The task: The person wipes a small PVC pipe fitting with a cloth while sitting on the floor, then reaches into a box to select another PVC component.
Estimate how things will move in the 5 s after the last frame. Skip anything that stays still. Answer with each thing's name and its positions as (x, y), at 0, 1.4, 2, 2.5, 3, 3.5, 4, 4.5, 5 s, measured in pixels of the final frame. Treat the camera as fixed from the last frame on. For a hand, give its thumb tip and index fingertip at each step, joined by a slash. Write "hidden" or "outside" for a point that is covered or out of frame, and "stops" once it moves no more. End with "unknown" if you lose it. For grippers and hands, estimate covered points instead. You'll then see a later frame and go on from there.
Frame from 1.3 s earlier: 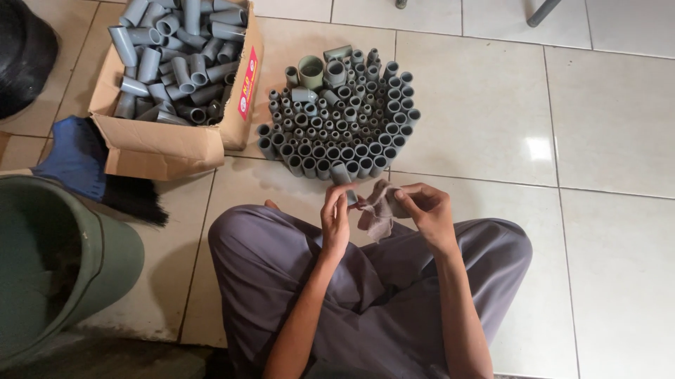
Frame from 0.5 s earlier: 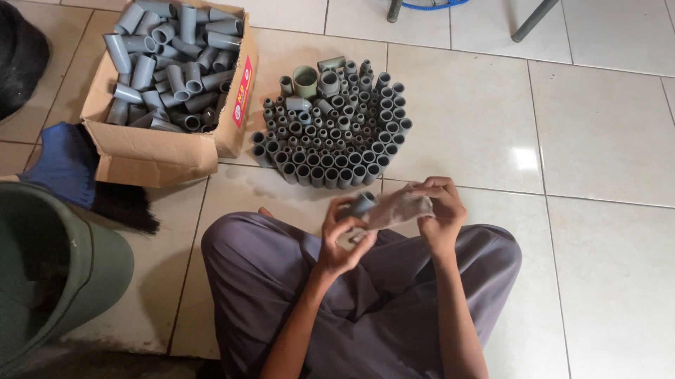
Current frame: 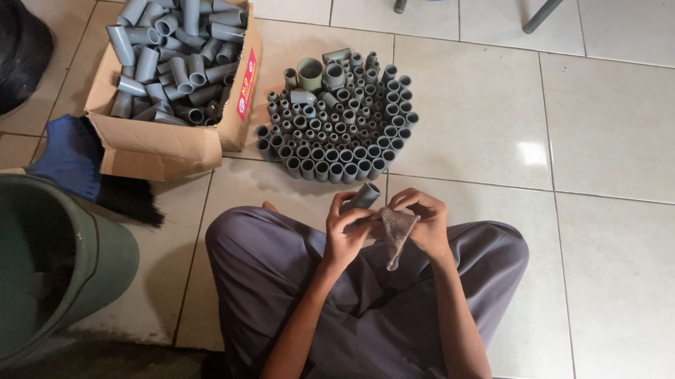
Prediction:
pinkish-gray cloth: (397, 231) (389, 223) (389, 220) (385, 221) (395, 208) (382, 212) (383, 222) (375, 216) (372, 223)
left hand: (376, 219)/(375, 214) (373, 217)/(371, 216) (348, 204)/(340, 187) (363, 205)/(373, 200) (372, 210)/(378, 206) (361, 203)/(359, 204) (366, 208)/(364, 202) (357, 203)/(355, 198) (359, 204)/(359, 197)
right hand: (386, 214)/(395, 210) (383, 200)/(417, 178) (389, 204)/(385, 207) (372, 203)/(374, 201) (383, 196)/(382, 194) (373, 206)/(367, 198) (377, 198)/(385, 198) (372, 216)/(369, 201) (375, 206)/(374, 199)

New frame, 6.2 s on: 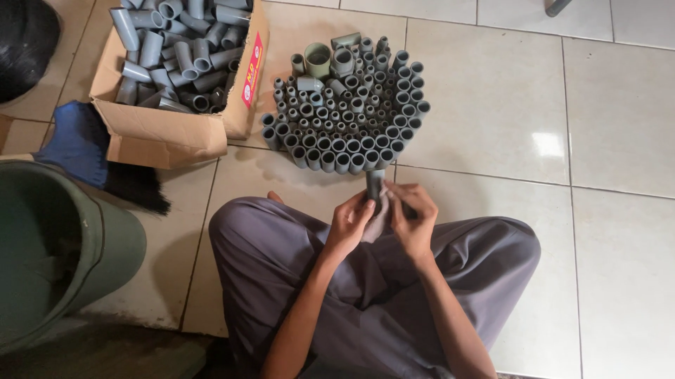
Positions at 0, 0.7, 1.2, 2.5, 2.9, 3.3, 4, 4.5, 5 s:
pinkish-gray cloth: (382, 215) (383, 205) (379, 209) (384, 195) (382, 198) (389, 190) stops
gray PVC pipe fitting: (374, 187) (373, 184) (378, 173) (378, 167) (373, 162) (381, 169) (379, 171) (373, 167) (380, 175)
left hand: (374, 200)/(377, 189) (368, 195)/(367, 186) (373, 184)/(372, 173) (376, 178)/(377, 167) (368, 173)/(366, 157) (379, 184)/(374, 171) (381, 185)/(380, 172) (371, 181)/(361, 154) (379, 186)/(375, 172)
right hand: (388, 191)/(386, 183) (386, 182)/(386, 174) (385, 186)/(387, 177) (386, 173)/(388, 167) (382, 174)/(383, 168) (393, 165)/(395, 158) (391, 167)/(392, 162) (386, 171)/(386, 167) (392, 166)/(391, 162)

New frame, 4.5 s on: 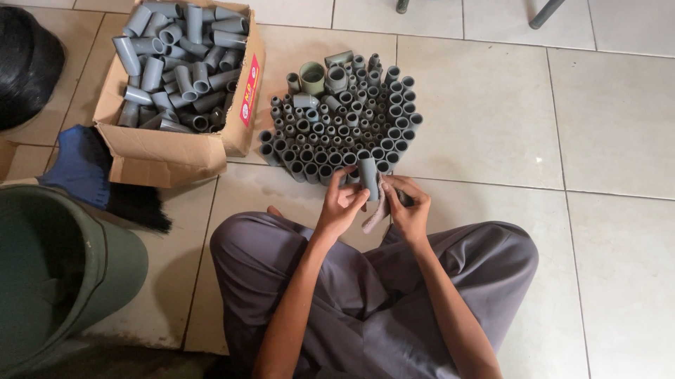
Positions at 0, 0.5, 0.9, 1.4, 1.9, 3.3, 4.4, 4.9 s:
gray PVC pipe fitting: (369, 179) (376, 186) (371, 184) (373, 184) (368, 180) (374, 186) (373, 184) (384, 190)
left hand: (368, 193)/(356, 167) (376, 197)/(371, 183) (369, 192)/(372, 178) (369, 190)/(366, 182) (365, 184)/(369, 179) (376, 194)/(377, 184) (370, 192)/(366, 182) (384, 203)/(380, 186)
right hand: (381, 183)/(381, 179) (387, 177)/(386, 174) (381, 183)/(381, 179) (384, 179)/(383, 174) (377, 187)/(378, 183) (387, 177)/(386, 176) (385, 190)/(384, 189) (398, 182)/(396, 182)

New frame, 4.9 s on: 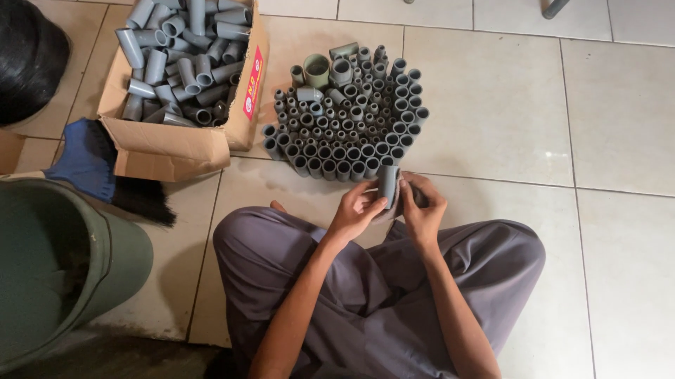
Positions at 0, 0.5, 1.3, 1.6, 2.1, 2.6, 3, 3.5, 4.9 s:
pinkish-gray cloth: (398, 200) (388, 211) (391, 206) (390, 207) (385, 214) (388, 199) (388, 201) (384, 209) (383, 206)
gray PVC pipe fitting: (387, 186) (376, 179) (383, 182) (381, 188) (373, 182) (376, 179) (379, 177) (372, 177) (376, 182)
left hand: (387, 199)/(384, 182) (380, 194)/(370, 169) (380, 196)/(380, 176) (386, 198)/(385, 178) (369, 187)/(368, 167) (382, 191)/(377, 176) (377, 188)/(372, 171) (376, 191)/(367, 172) (381, 197)/(380, 177)
right hand: (401, 179)/(400, 178) (386, 186)/(387, 183) (394, 179)/(392, 180) (394, 182)/(393, 182) (381, 190)/(382, 189) (388, 178)/(388, 175) (392, 175)/(391, 175) (383, 184)/(385, 183) (389, 176)/(387, 176)

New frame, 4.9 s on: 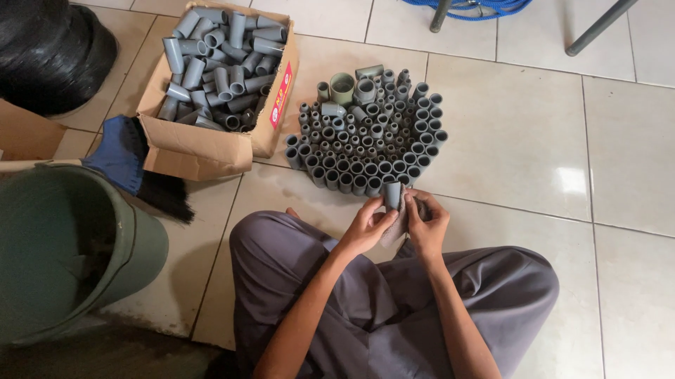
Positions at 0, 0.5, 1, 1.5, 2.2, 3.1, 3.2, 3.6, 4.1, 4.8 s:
left hand: (397, 212)/(397, 193) (389, 207)/(388, 196) (402, 212)/(396, 191) (391, 206)/(393, 189) (399, 215)/(398, 195) (385, 195)/(387, 195) (394, 202)/(388, 195) (392, 202)/(395, 193) (391, 203)/(386, 184) (394, 209)/(389, 191)

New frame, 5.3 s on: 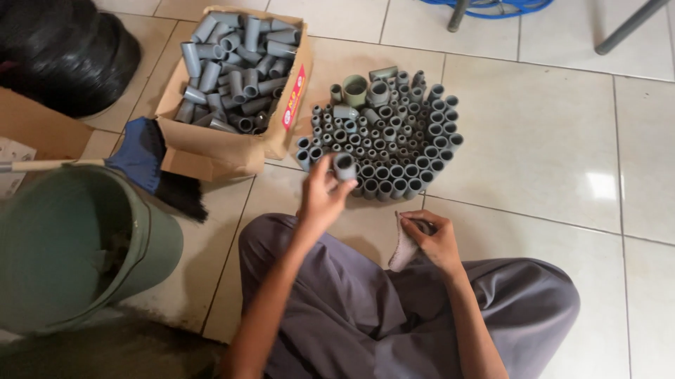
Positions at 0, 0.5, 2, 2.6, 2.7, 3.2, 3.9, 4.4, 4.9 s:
pinkish-gray cloth: (406, 244) (398, 241) (391, 237) (396, 255) (397, 251) (394, 248) (402, 227) (416, 235) (418, 234)
gray PVC pipe fitting: (345, 168) (296, 172) stops
gray PVC pipe fitting: (236, 86) (236, 86) (236, 86) (236, 86) (236, 86) (254, 90) (311, 102) (403, 221) (406, 225)
left hand: (356, 181)/(342, 155) (300, 188)/(300, 167) (310, 187)/(286, 148) (224, 162)/(229, 164) (221, 127)/(196, 154) (247, 104)/(257, 79) (314, 91)/(300, 45) (416, 212)/(411, 204) (411, 210)/(411, 209)
right hand: (400, 219)/(401, 216) (389, 218)/(391, 215) (383, 217)/(385, 212) (392, 233)/(382, 221) (394, 231)/(384, 221) (389, 226)/(383, 219) (416, 219)/(413, 208) (425, 212)/(423, 213) (420, 212)/(420, 213)

